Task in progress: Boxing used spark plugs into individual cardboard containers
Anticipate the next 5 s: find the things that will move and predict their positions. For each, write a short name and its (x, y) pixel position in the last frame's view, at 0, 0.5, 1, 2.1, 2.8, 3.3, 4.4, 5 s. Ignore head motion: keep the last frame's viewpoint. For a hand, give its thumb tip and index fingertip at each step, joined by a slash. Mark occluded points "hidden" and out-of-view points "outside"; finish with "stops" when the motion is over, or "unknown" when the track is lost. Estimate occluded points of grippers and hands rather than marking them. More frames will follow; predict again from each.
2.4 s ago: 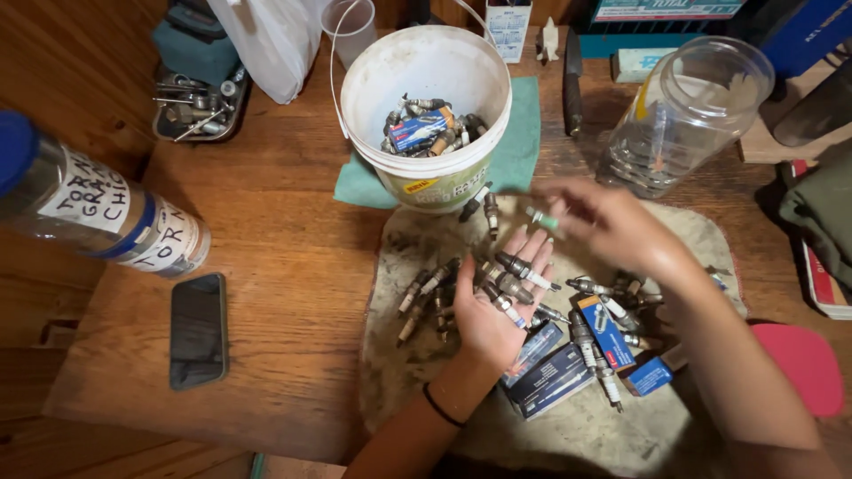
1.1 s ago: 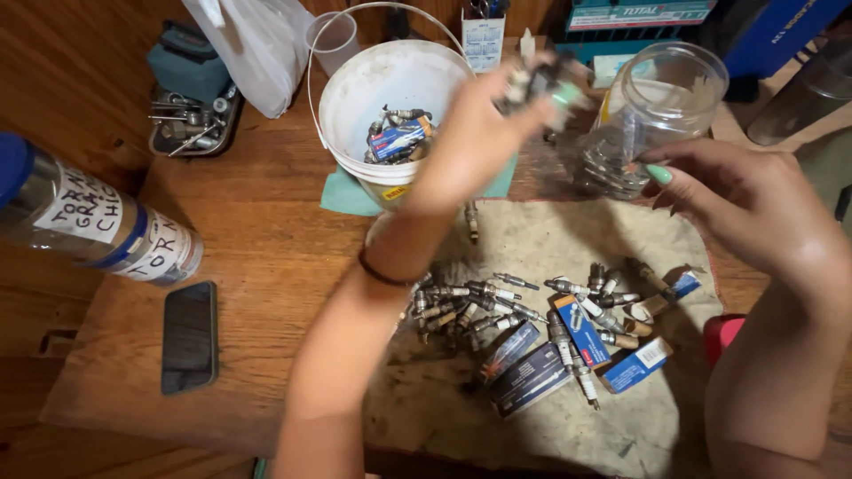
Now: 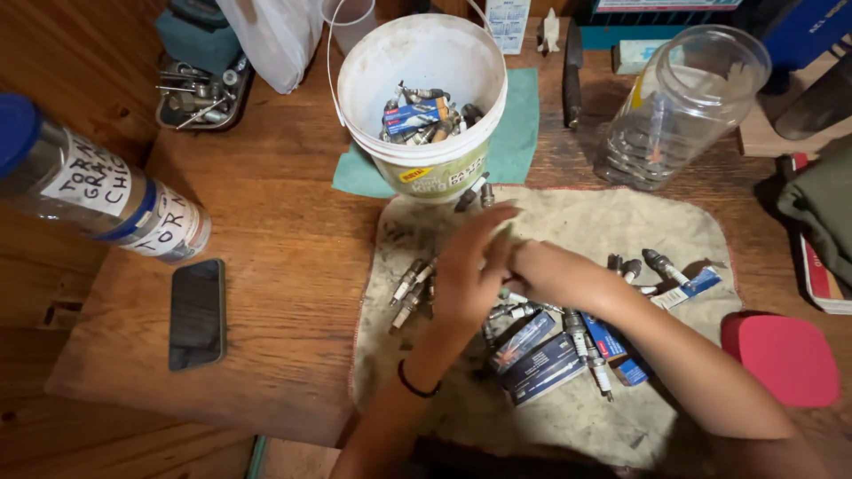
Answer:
used spark plug: (487, 196) (487, 196) (487, 196) hidden (504, 242) (518, 274) (523, 275) hidden
dark-tipped spark plug: (470, 194) (470, 194) (470, 194) (470, 194) (470, 194) (466, 197) (530, 261) (492, 103)
white spark plug: hidden (499, 263) hidden (483, 280) (500, 290) (497, 289) (503, 293) (473, 127)
left hand: (507, 233)/(515, 207) (457, 219)/(484, 199) (489, 232)/(491, 233) (481, 236)/(483, 244) (495, 240)/(503, 237) (476, 244)/(518, 236) (478, 247)/(524, 243) (510, 129)/(463, 95)
right hand: (504, 290)/(507, 282) (510, 275)/(507, 263) (507, 243)/(501, 235) (493, 220)/(486, 215) (505, 252)/(503, 232) (468, 209)/(470, 208) (542, 230)/(533, 221) (624, 196)/(609, 186)

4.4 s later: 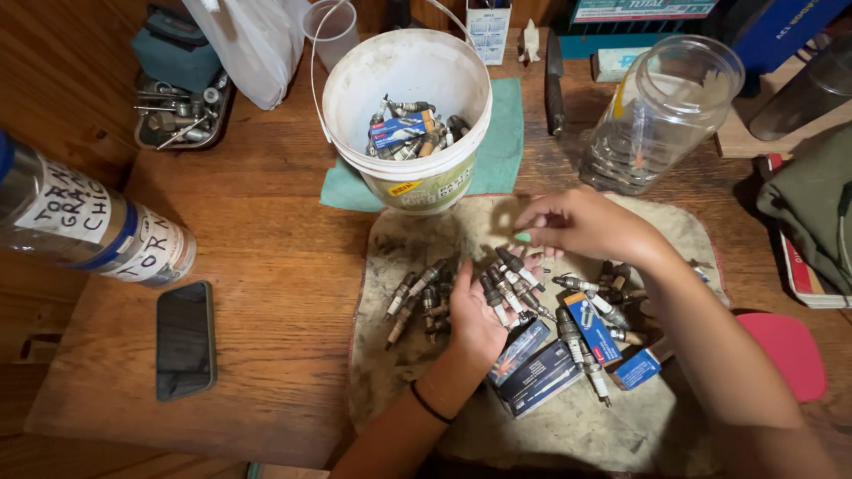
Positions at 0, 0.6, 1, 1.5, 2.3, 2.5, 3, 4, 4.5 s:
dark-tipped spark plug: (519, 267) (474, 115) hidden hidden hidden hidden hidden hidden hidden
white spark plug: (494, 301) (457, 139) hidden hidden hidden hidden hidden hidden hidden
thin metal glow plug: (524, 270) (524, 270) (524, 270) (519, 266) (557, 214) (571, 206) (556, 248) (684, 74) hidden
thin metal glow plug: (533, 301) (533, 301) (533, 301) (533, 301) (535, 304) (533, 291) (533, 238) (685, 49) hidden
left hand: (467, 256)/(512, 250) (493, 141)/(445, 107) (404, 120)/(400, 128) (489, 106)/(488, 70) (523, 308)/(524, 294) (520, 298)/(517, 290) (522, 260)/(527, 252) (521, 242)/(533, 237) (522, 254)/(531, 241)
right hand: (529, 238)/(520, 228) (607, 201)/(592, 192) (572, 250)/(545, 245) (533, 260)/(538, 264) (566, 211)/(543, 180) (589, 199)/(571, 169) (571, 245)/(529, 205) (706, 68)/(701, 44) (669, 84)/(662, 89)

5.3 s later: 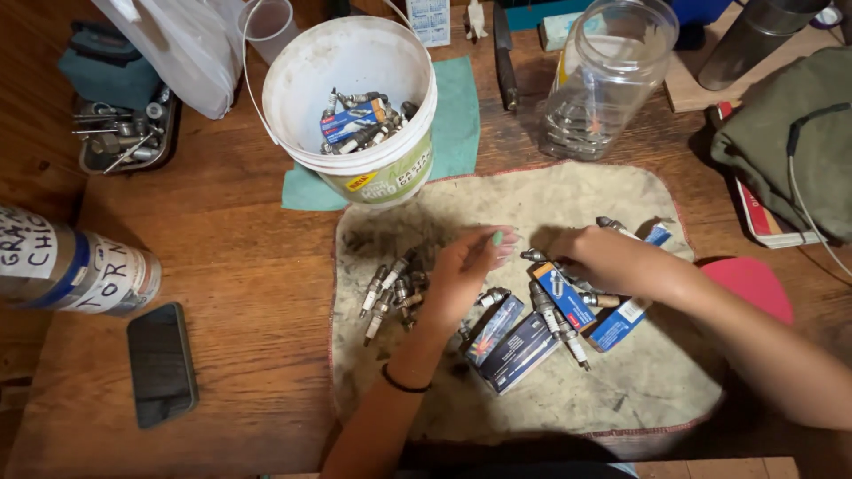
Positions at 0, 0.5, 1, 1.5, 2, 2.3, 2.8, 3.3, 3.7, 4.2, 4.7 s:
white spark plug: (538, 257) (522, 257) (475, 262) (491, 266) (491, 270) (489, 265) (492, 268) (418, 111) hidden hidden hidden
used spark plug: hidden hidden hidden (521, 244) (496, 246) (498, 249) (504, 254) hidden hidden hidden hidden
used spark plug: hidden hidden hidden hidden hidden (554, 217) (515, 240) (450, 98) hidden hidden hidden
white spark plug: hidden hidden hidden (557, 261) (557, 261) (557, 261) (557, 261) (557, 261) (557, 261) (564, 265) (523, 255)
left hand: (497, 237)/(509, 228) (497, 231)/(521, 220) (477, 228)/(491, 213) (485, 245)/(501, 230) (488, 247)/(502, 217) (475, 227)/(507, 213) (479, 227)/(513, 219) (447, 103)/(447, 81) (355, 116)/(348, 100) (404, 29)/outside (477, 227)/(507, 208)
right hand: (553, 270)/(540, 262) (520, 240)/(525, 232) (514, 259)/(514, 256) (506, 229)/(506, 220) (578, 246)/(564, 238) (563, 221)/(558, 214) (542, 198)/(538, 188) (563, 218)/(546, 211) (546, 237)/(555, 241) (552, 245)/(533, 235) (516, 236)/(519, 225)

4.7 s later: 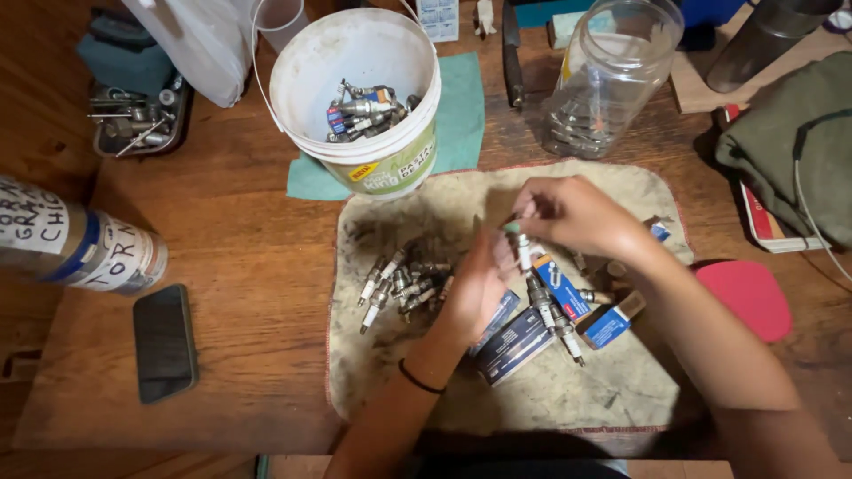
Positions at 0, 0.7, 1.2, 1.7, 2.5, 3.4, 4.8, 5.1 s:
white spark plug: (523, 250) (490, 252) (489, 251) (496, 253) (494, 266) hidden hidden hidden
large spark plug: hidden hidden hidden (550, 207) (515, 240) hidden hidden hidden
left hand: (479, 220)/(510, 203) (450, 222)/(503, 218) (451, 223)/(498, 217) (453, 226)/(509, 218) (482, 227)/(513, 224) (386, 76)/(391, 59) (421, 236)/(425, 218) (404, 232)/(411, 214)
right hand: (518, 232)/(521, 221) (557, 235)/(550, 200) (599, 210)/(592, 189) (558, 222)/(554, 200) (538, 204)/(529, 192) (513, 264)/(502, 254) (673, 16)/(661, 8) (649, 32)/(634, 29)

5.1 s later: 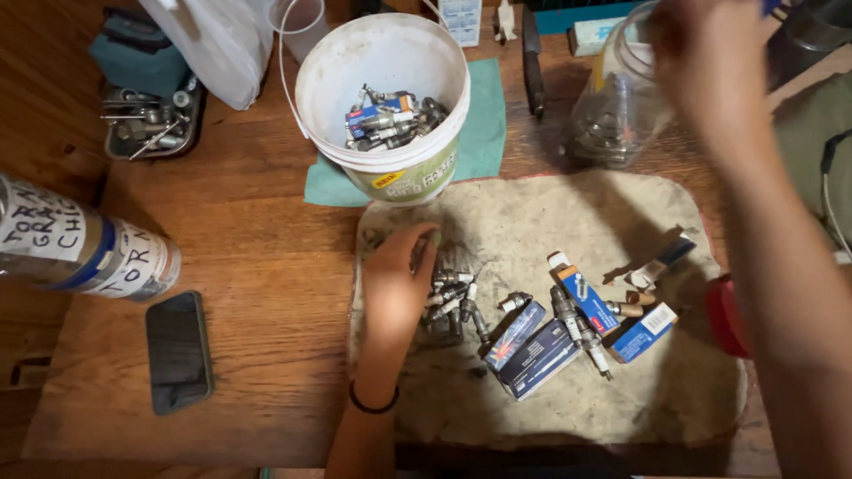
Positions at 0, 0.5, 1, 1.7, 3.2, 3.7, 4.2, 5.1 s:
rusty spark plug: hidden (436, 268) (445, 246) (407, 259) (443, 261) hidden hidden hidden
used spark plug: hidden hidden hidden (467, 271) (456, 249) hidden hidden hidden
white spark plug: hidden hidden (468, 302) (468, 302) (468, 302) (468, 302) (467, 307) (484, 251)
left hand: (428, 244)/(435, 225) (400, 231)/(403, 217) (412, 218)/(449, 216) (383, 223)/(402, 204) (413, 223)/(453, 210) (430, 68)/(434, 57) (406, 88)/(400, 65) (442, 231)/(478, 215)
right hand: (684, 45)/(669, 41) (433, 284)/(431, 268) (481, 231)/(478, 215) (490, 269)/(481, 262) (498, 204)/(491, 196) (491, 281)/(452, 273) (467, 309)/(464, 307) (485, 243)/(488, 240)

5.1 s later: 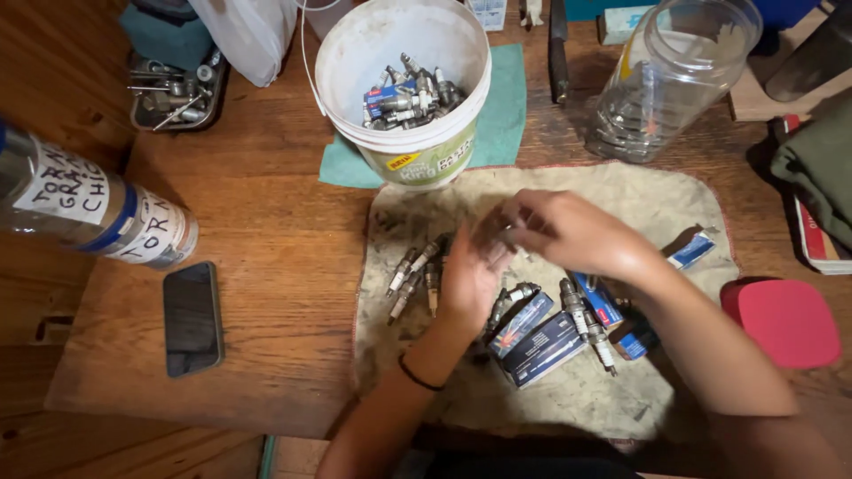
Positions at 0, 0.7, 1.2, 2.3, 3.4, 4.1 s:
white spark plug: (503, 239) (466, 259) (497, 268) (507, 277) (450, 66) hidden
short spark plug: (522, 291) (522, 263) (522, 242) (516, 259) hidden hidden
large white spark plug: (572, 306) (572, 306) (572, 306) (581, 276) (467, 50) hidden
left hand: (462, 218)/(499, 203) (457, 220)/(477, 201) (478, 228)/(507, 220) (486, 234)/(533, 227) (451, 81)/(458, 34) (437, 53)/(440, 31)
right hand: (505, 232)/(509, 229) (518, 303)/(510, 290) (514, 239)/(530, 230) (588, 286)/(572, 280) (637, 233)/(629, 216) (566, 287)/(544, 278)

